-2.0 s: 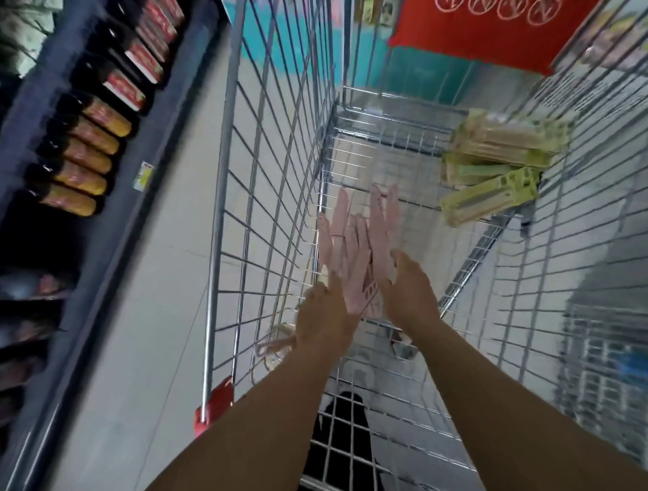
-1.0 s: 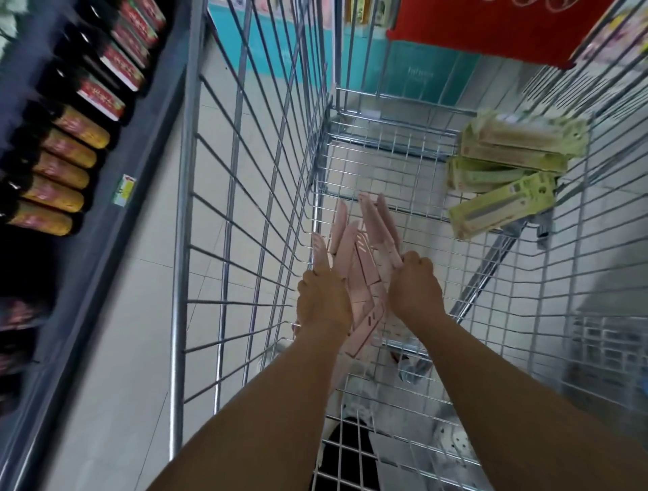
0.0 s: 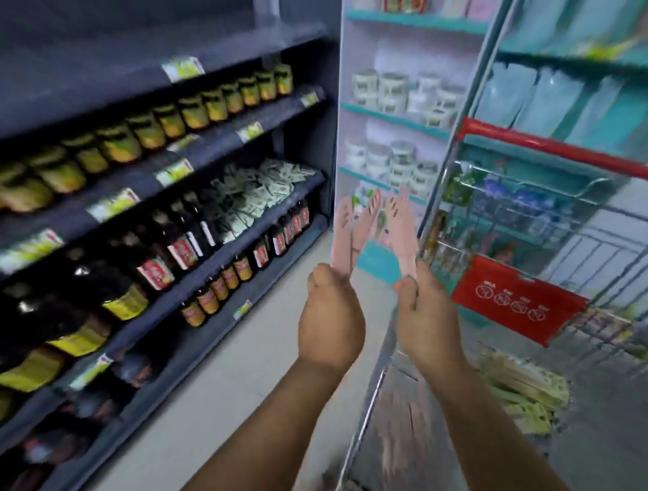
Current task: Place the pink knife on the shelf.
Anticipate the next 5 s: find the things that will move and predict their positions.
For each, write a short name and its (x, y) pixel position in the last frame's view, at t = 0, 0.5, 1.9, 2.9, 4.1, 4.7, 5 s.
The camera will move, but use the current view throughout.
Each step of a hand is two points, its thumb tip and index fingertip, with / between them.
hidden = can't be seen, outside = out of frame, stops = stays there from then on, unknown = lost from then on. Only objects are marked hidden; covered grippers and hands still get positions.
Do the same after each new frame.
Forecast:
bunch of pink knives: (349, 243) outside outside hidden hidden hidden hidden
bunch of pink knives: (403, 238) outside outside hidden hidden hidden hidden
left hand: (340, 278)/(338, 281) outside outside outside (414, 454)/(405, 420) (403, 461)/(389, 429) (405, 450)/(383, 418)
right hand: (407, 273)/(403, 256) outside/(3, 102) outside outside (445, 456)/(450, 440) (433, 459)/(438, 443) (423, 443)/(432, 439)

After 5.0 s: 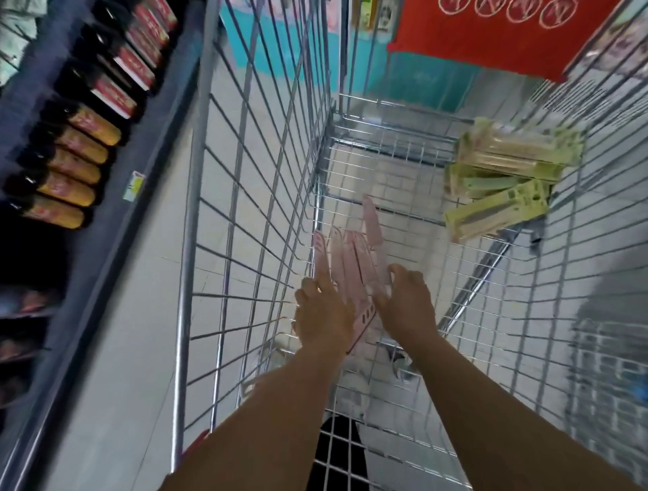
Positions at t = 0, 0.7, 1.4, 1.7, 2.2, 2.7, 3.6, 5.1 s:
bunch of pink knives: (322, 265) (324, 256) outside hidden hidden hidden hidden hidden
bunch of pink knives: (376, 241) (373, 238) outside hidden hidden hidden hidden hidden
left hand: (351, 295)/(317, 267) (313, 301)/(309, 279) (120, 117)/(127, 77) unknown
right hand: (372, 281)/(385, 271) (395, 279)/(401, 264) (356, 44)/(337, 0) unknown

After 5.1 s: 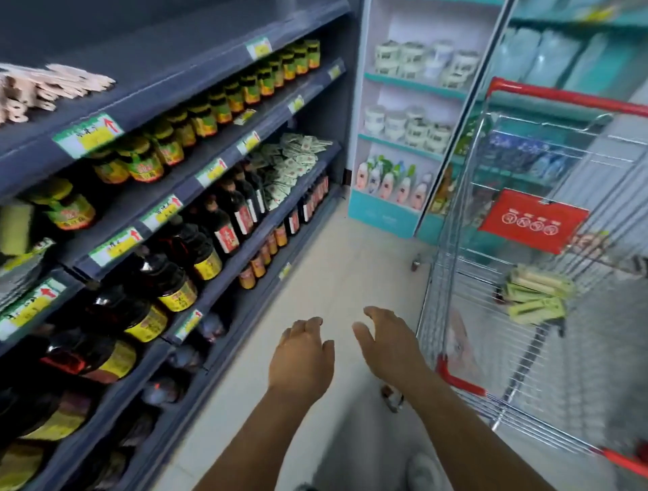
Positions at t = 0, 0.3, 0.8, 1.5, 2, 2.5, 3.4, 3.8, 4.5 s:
pink knife: (477, 342) (477, 342) (477, 342) (450, 349) (439, 325) (472, 282) (473, 256) (456, 282) (421, 281)
bunch of pink knives: (458, 336) (458, 336) (458, 336) (458, 335) (464, 328) (495, 291) (473, 253) (449, 285) (422, 288)
left hand: (328, 331)/(318, 308) (443, 321)/(431, 295) (495, 347)/(475, 318) (446, 363)/(440, 352) (440, 334)/(440, 335) (470, 291)/(467, 291) (469, 273)/(479, 278) (472, 288)/(465, 302) (431, 296)/(430, 306)
right hand: (357, 318)/(364, 304) (465, 322)/(464, 310) (509, 343)/(513, 323) (460, 360)/(464, 344) (477, 348)/(472, 344) (507, 305)/(501, 305) (483, 271)/(479, 277) (487, 312)/(476, 313) (434, 358)/(430, 362)

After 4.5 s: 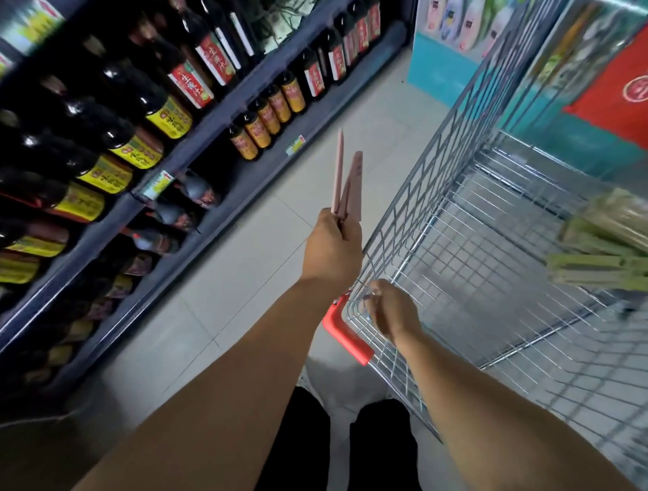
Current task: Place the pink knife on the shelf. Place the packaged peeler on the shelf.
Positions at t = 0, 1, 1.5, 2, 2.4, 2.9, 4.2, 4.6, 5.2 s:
pink knife: (338, 182) outside hidden outside outside outside hidden hidden hidden
bunch of pink knives: (351, 194) outside outside outside hidden hidden hidden hidden hidden
pink knife: (371, 302) hidden hidden outside outside outside hidden hidden hidden
left hand: (348, 211)/(347, 225) outside outside outside outside outside (133, 165)/(155, 116) (384, 223)/(400, 188) (613, 209)/(638, 166)
right hand: (370, 292)/(368, 295) outside outside outside outside outside (155, 154)/(211, 131) (421, 232)/(454, 221) (634, 249)/outside

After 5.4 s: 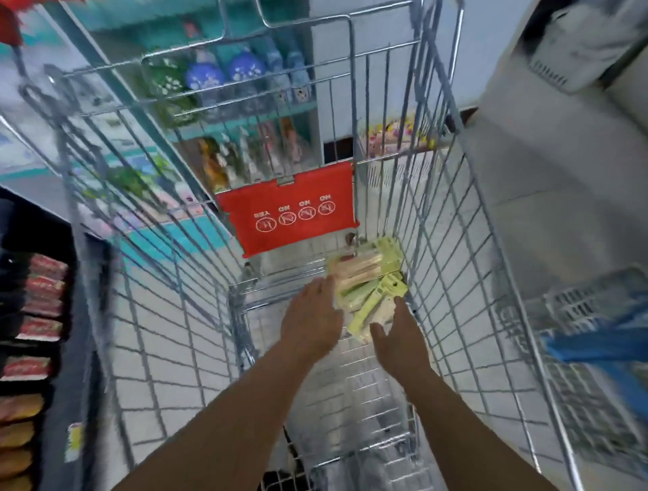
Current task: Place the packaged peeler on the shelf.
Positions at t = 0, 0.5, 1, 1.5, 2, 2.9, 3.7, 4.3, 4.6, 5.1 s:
yellow packaged peelers: (364, 264) (372, 260) (364, 274) (344, 286) (344, 294) (309, 282) hidden hidden hidden hidden
yellow packaged peelers: (377, 306) (379, 305) (387, 310) (383, 312) (365, 311) (355, 315) hidden hidden hidden hidden
left hand: (339, 306)/(329, 268) (352, 268)/(349, 250) (345, 290)/(337, 267) (325, 313)/(322, 290) (334, 325)/(325, 298) (303, 337)/(284, 326) unknown
right hand: (373, 322)/(396, 295) (366, 309)/(392, 305) (383, 307)/(385, 317) (372, 309)/(372, 320) (344, 318)/(352, 317) (338, 313)/(370, 272) unknown

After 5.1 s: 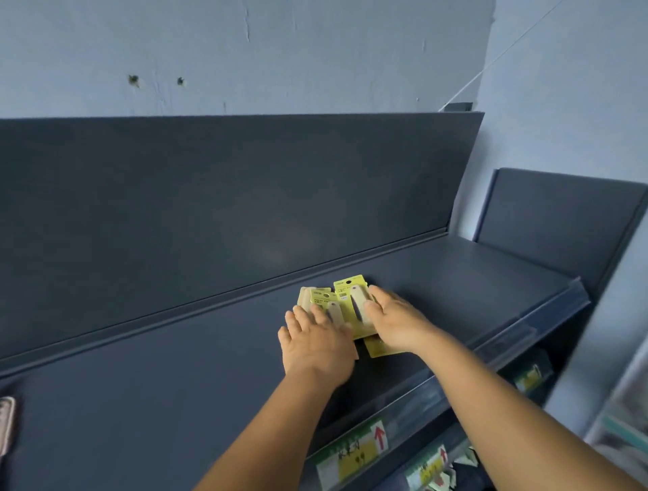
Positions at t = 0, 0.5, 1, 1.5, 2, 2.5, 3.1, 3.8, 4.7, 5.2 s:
yellow packaged peelers: (324, 314) (334, 327) (334, 327) hidden hidden hidden hidden hidden hidden hidden
left hand: (341, 318)/(309, 299) (458, 461)/(436, 385) outside unknown
right hand: (367, 296)/(369, 281) (463, 435)/(482, 386) outside unknown

